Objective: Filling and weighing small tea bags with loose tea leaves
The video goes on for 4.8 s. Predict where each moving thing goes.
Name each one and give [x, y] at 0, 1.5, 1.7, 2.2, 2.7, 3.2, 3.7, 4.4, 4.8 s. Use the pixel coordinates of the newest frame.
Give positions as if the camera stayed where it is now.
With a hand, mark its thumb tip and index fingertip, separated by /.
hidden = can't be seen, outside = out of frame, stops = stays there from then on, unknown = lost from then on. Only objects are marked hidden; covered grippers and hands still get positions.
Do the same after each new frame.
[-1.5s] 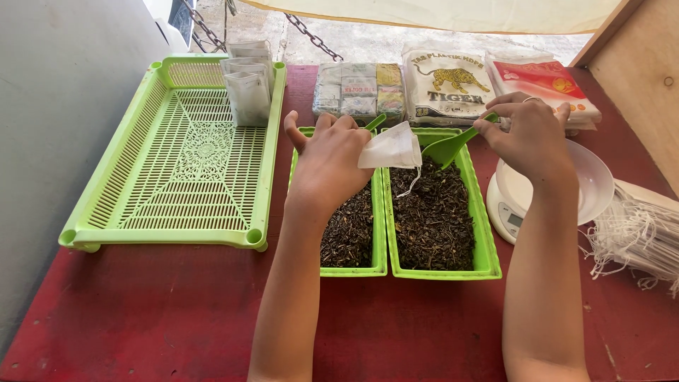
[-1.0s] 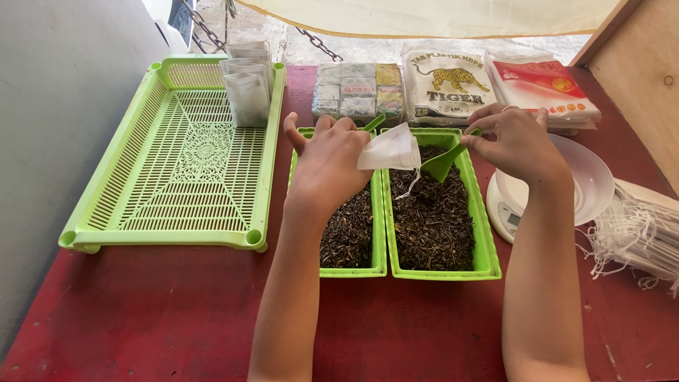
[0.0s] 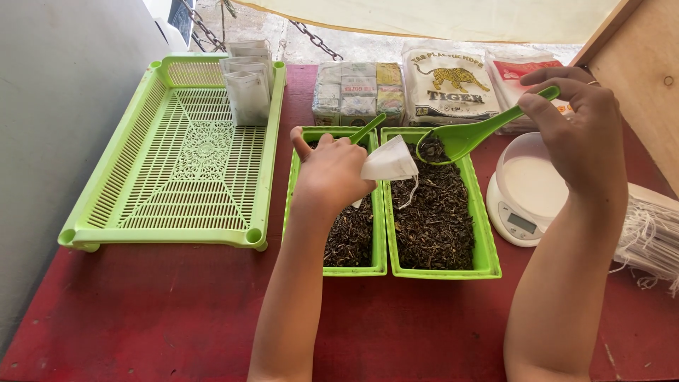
white drawstring tea bag: [390, 161] [397, 152] [398, 151] [400, 149] [409, 130] [417, 127] [422, 125] [446, 101] [442, 104]
green plastic spoon: [469, 135] [484, 98] [476, 114] [444, 160] stops
left hand: [374, 182]/[360, 174] [398, 180]/[370, 175] [395, 179]/[369, 176] [399, 178]/[372, 172] [409, 155]/[390, 148] [415, 178]/[397, 141] [405, 152]/[401, 156] [405, 150]/[404, 155] [417, 155]/[386, 162]
right hand: [529, 98]/[519, 108] [550, 81]/[549, 80] [522, 94]/[525, 88] [471, 139]/[495, 161] [435, 154]/[425, 132] [441, 126]/[440, 123] [438, 146]/[432, 123] [432, 149]/[431, 141] [433, 155]/[434, 149]

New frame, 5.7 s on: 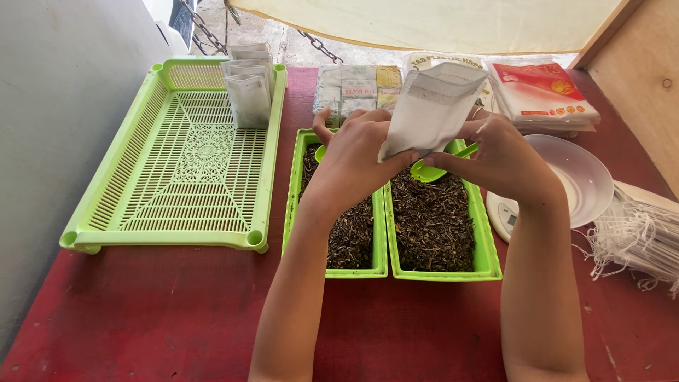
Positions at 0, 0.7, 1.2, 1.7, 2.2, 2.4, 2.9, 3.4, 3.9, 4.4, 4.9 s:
white drawstring tea bag: [431, 110] [432, 126] [427, 133] [427, 133] [422, 149] [423, 151] [420, 154] [423, 157] [420, 162] [419, 167] [395, 157]
left hand: [416, 155]/[394, 159] [403, 163]/[389, 164] [408, 151]/[393, 157] [414, 146]/[406, 128] [408, 150]/[409, 141] [413, 146]/[412, 136] [414, 143]/[413, 138] [422, 152]/[416, 141] [407, 144]/[407, 140] [412, 148]/[412, 142] [390, 140]/[390, 137]
right hand: [428, 161]/[426, 149] [437, 143]/[435, 134] [435, 142]/[439, 139] [436, 155]/[438, 144] [429, 148]/[430, 138] [430, 149]/[429, 140] [424, 156]/[427, 140] [427, 151]/[440, 144] [424, 155]/[429, 138] [421, 154]/[436, 146] [427, 146]/[419, 127]

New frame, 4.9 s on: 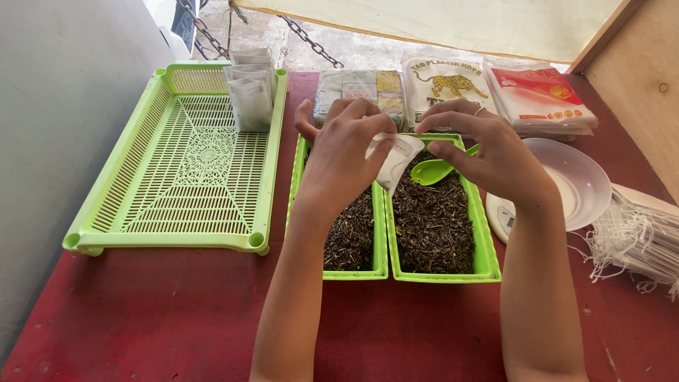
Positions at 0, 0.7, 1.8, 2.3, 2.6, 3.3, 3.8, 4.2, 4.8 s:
white drawstring tea bag: [396, 159] [407, 164] [410, 164] [412, 173] [412, 172] [411, 167] [408, 168] [408, 176] [407, 162]
left hand: [390, 143]/[391, 140] [406, 154]/[408, 121] [402, 143]/[402, 142] [412, 150]/[405, 149] [406, 150]/[405, 149] [407, 151]/[405, 152] [404, 150]/[401, 150] [414, 155]/[407, 153] [428, 174]/[413, 135]
right hand: [426, 149]/[419, 130] [423, 154]/[426, 146] [426, 148]/[428, 141] [424, 150]/[437, 143] [426, 152]/[427, 141] [426, 151]/[428, 145] [422, 159]/[421, 144] [419, 153]/[417, 147] [423, 148]/[423, 139]

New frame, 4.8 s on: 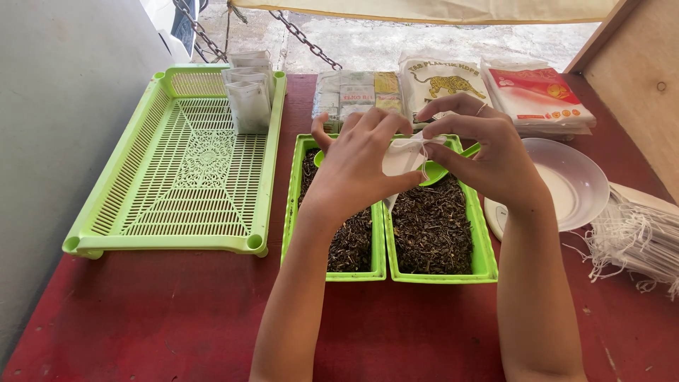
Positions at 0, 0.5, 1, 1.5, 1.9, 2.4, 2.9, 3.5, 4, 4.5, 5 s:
white drawstring tea bag: [403, 162] [412, 152] [411, 147] [412, 147] [412, 147] [413, 149] [413, 150] [414, 151] [414, 151] [413, 152] [399, 157]
green plastic spoon: [437, 171] [437, 171] [437, 171] [441, 167] [439, 167] [433, 179] [427, 174] [433, 178] [441, 175] [446, 171] [460, 150]
left hand: [424, 175]/[409, 135] [406, 188]/[396, 166] [391, 178]/[379, 164] [392, 178]/[379, 163] [391, 179]/[381, 165] [390, 180]/[378, 166] [386, 176]/[380, 159] [387, 177]/[379, 159] [389, 177]/[379, 161] [388, 178]/[378, 163] [372, 185]/[364, 175]
right hand: [419, 149]/[419, 140] [435, 141]/[443, 131] [463, 131]/[458, 108] [468, 150]/[484, 155] [458, 138]/[466, 132] [449, 146]/[452, 139] [446, 141]/[446, 135] [450, 153]/[452, 145] [458, 143]/[459, 144] [468, 129]/[469, 138] [490, 110]/[488, 121]

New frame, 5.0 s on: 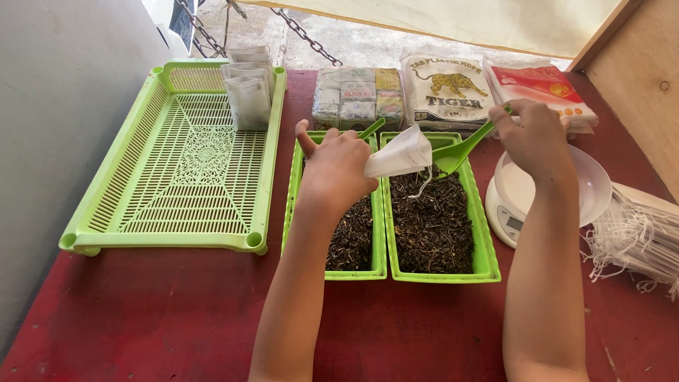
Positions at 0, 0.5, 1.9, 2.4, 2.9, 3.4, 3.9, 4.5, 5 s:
white drawstring tea bag: [401, 155] [394, 161] [409, 156] [397, 156] [401, 153] [412, 143] [419, 137] [421, 127] [423, 112]
green plastic spoon: [463, 149] [471, 138] [474, 108] [449, 159] [442, 175] [431, 176] stops
left hand: [373, 183]/[365, 173] [350, 179]/[359, 174] [402, 191]/[376, 193] [386, 187]/[364, 185] [391, 183]/[368, 183] [398, 171]/[381, 175] [415, 194]/[389, 153] [411, 160]/[400, 161] [422, 164]/[405, 154]
right hand: [493, 108]/[491, 119] [524, 90]/[510, 97] [538, 87]/[532, 98] [467, 121]/[478, 125] [471, 147]/[477, 157] [427, 170]/[427, 141] [448, 126]/[449, 121] [452, 124]/[451, 104] [427, 151]/[423, 134]

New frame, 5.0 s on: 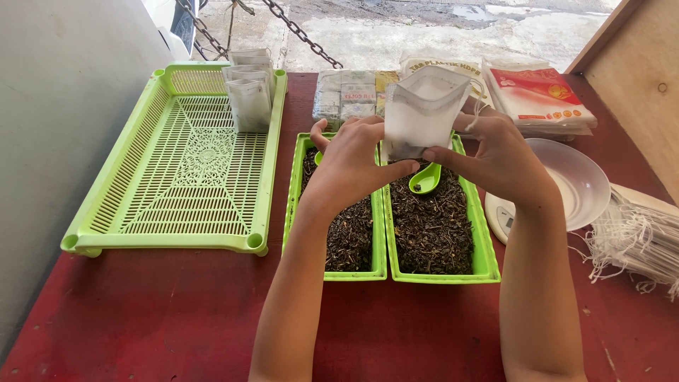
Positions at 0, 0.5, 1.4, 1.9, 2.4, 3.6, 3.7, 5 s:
white drawstring tea bag: [422, 114] [432, 104] [415, 119] [430, 104] [431, 112] [436, 127] [435, 125] [432, 139]
left hand: [422, 165]/[405, 155] [411, 157]/[412, 147] [417, 163]/[403, 148] [414, 159]/[402, 155] [415, 158]/[406, 152] [416, 160]/[411, 151] [416, 159]/[408, 155] [414, 142]/[412, 139]
right hand: [426, 152]/[422, 135] [428, 149]/[427, 123] [427, 161]/[427, 142] [431, 163]/[434, 151] [426, 167]/[440, 162] [428, 148]/[435, 145] [429, 145]/[443, 154] [434, 139]/[438, 120]

